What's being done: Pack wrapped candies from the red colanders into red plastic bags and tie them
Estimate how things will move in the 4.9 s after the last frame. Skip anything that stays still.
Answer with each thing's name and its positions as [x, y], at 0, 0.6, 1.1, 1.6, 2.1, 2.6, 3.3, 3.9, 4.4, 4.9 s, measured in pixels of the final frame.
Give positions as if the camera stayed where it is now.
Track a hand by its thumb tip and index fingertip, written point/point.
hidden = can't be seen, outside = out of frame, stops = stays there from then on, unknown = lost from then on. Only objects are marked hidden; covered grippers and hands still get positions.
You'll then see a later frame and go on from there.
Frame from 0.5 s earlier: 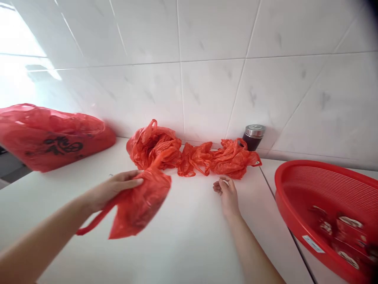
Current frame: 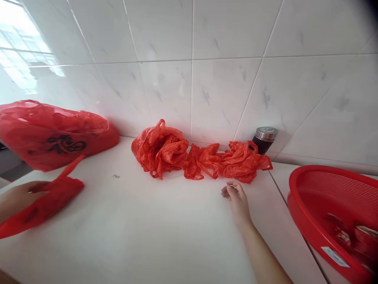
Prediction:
red plastic bag: [243, 165] [248, 163] [255, 185] [217, 199] [222, 202] [215, 207] [223, 240] [239, 226] [225, 242] [228, 257]
red plastic colander: [340, 225] [340, 225] [340, 225] [340, 225] [340, 225] [340, 225] [340, 225] outside [328, 213] [328, 213]
red candy packets: [366, 239] [366, 239] [366, 239] [366, 239] [366, 239] [366, 239] [366, 239] [366, 239] [366, 239] [345, 222]
right hand: [227, 185]/[227, 186] [254, 175]/[253, 171] [265, 190]/[264, 187] [253, 221]/[245, 222] [233, 212]/[224, 209] [237, 241]/[229, 214] [257, 262]/[238, 229] [377, 278]/[354, 247] [296, 196]/[289, 176] [308, 241]/[285, 208]

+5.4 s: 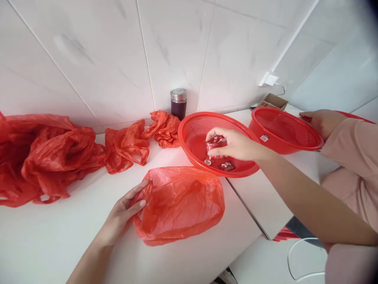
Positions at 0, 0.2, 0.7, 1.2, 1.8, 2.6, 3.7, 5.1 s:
red plastic bag: [179, 204] [169, 211] [164, 207] [166, 207] [167, 209] [161, 216] [162, 213] [158, 211]
red candy packets: [216, 144] [174, 197] [177, 204] stops
dark red wrapped candies: [227, 166] [227, 166] hidden hidden [220, 160] [169, 187] [160, 199] [160, 199]
small red wrapped candies: [213, 153] [213, 153] [213, 153] [213, 153] [213, 153] [213, 153] [213, 145] [155, 221]
left hand: [146, 198]/[149, 182] [137, 203]/[143, 183] [127, 206]/[134, 184] [129, 207]/[136, 184] [130, 206]/[136, 184] [126, 207]/[132, 182] [120, 206]/[130, 182] [118, 210]/[115, 182]
right hand: [207, 157]/[205, 148] [173, 204]/[173, 196] [189, 171]/[184, 172] [210, 168]/[204, 158] [220, 167]/[218, 161] [168, 201]/[173, 185] [211, 155]/[212, 140] [195, 211]/[188, 203]

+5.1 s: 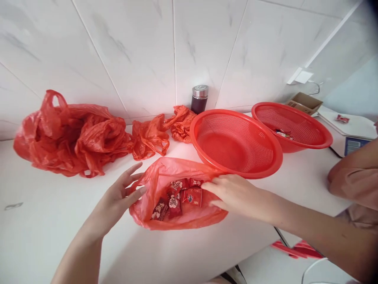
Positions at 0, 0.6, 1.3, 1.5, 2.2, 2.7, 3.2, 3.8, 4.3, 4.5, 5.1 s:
red plastic bag: [177, 195] [154, 220] [133, 239] [139, 204] [127, 214] [115, 185] [106, 204] [114, 184] [135, 205] [131, 196] [140, 184]
left hand: [146, 187]/[142, 164] [67, 201]/[80, 170] [48, 245]/[59, 183] [37, 204]/[63, 151] [41, 187]/[68, 168] unknown
right hand: [211, 201]/[205, 192] [219, 189]/[214, 189] [203, 164]/[198, 167] [215, 102]/[210, 108] [171, 145]/[179, 131] [151, 91]/[141, 78] [82, 110]/[63, 98] [109, 132]/[92, 125] [133, 151]/[132, 160] [159, 155]/[158, 163] [150, 153]/[148, 153]

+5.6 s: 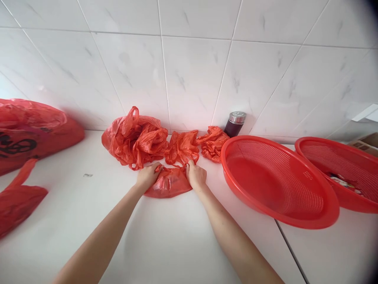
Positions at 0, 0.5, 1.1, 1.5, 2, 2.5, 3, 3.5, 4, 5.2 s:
red plastic bag: [168, 183] [164, 191] [171, 190] [168, 197] [169, 196] [170, 198] [170, 196] [167, 196] [168, 196] [173, 204]
left hand: [162, 168]/[160, 167] [138, 179]/[140, 184] [168, 181]/[168, 175] [166, 182]/[171, 180] [168, 181]/[171, 178] [171, 183]/[170, 183] [169, 184]/[167, 187] [170, 181]/[167, 184] [171, 181]/[167, 185] [151, 220]/[144, 234]
right hand: [189, 165]/[189, 165] [201, 178]/[201, 184] [184, 163]/[181, 168] [174, 177]/[174, 172] [176, 177]/[176, 181] [179, 177]/[178, 181] [181, 177]/[178, 170] [177, 182]/[176, 183] [176, 182]/[176, 184] [185, 174]/[190, 157]

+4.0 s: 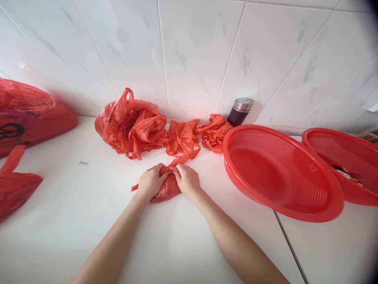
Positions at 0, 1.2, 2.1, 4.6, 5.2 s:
red plastic bag: [166, 185] [171, 194] [159, 183] hidden hidden
red plastic colander: [344, 166] [344, 166] [344, 166] outside [353, 147]
left hand: [169, 171]/[165, 174] [147, 210]/[141, 223] [155, 171]/[161, 167] [207, 192]/[205, 179] [267, 189]/[259, 175]
right hand: [175, 171]/[175, 174] [184, 164]/[190, 147] [172, 174]/[175, 168] outside outside

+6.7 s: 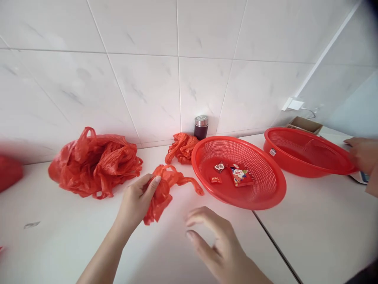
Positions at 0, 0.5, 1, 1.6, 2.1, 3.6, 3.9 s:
crumpled red plastic bag: [161, 192] [164, 210] [190, 220] [178, 218] [197, 236] [175, 251] [180, 246]
crumpled red plastic bag: [165, 180] [147, 184] [155, 163] [158, 172] stops
left hand: [160, 179]/[158, 191] [162, 206]/[167, 198] [163, 180]/[155, 167] [142, 220]/[148, 205] [170, 230]/[174, 207] [145, 226]/[139, 226] [163, 226]/[163, 225]
right hand: [195, 230]/[189, 223] [177, 216]/[173, 216] [222, 232]/[225, 239] [221, 240]/[221, 244] [232, 251]/[235, 259] [223, 238]/[211, 215] [190, 242]/[182, 244]

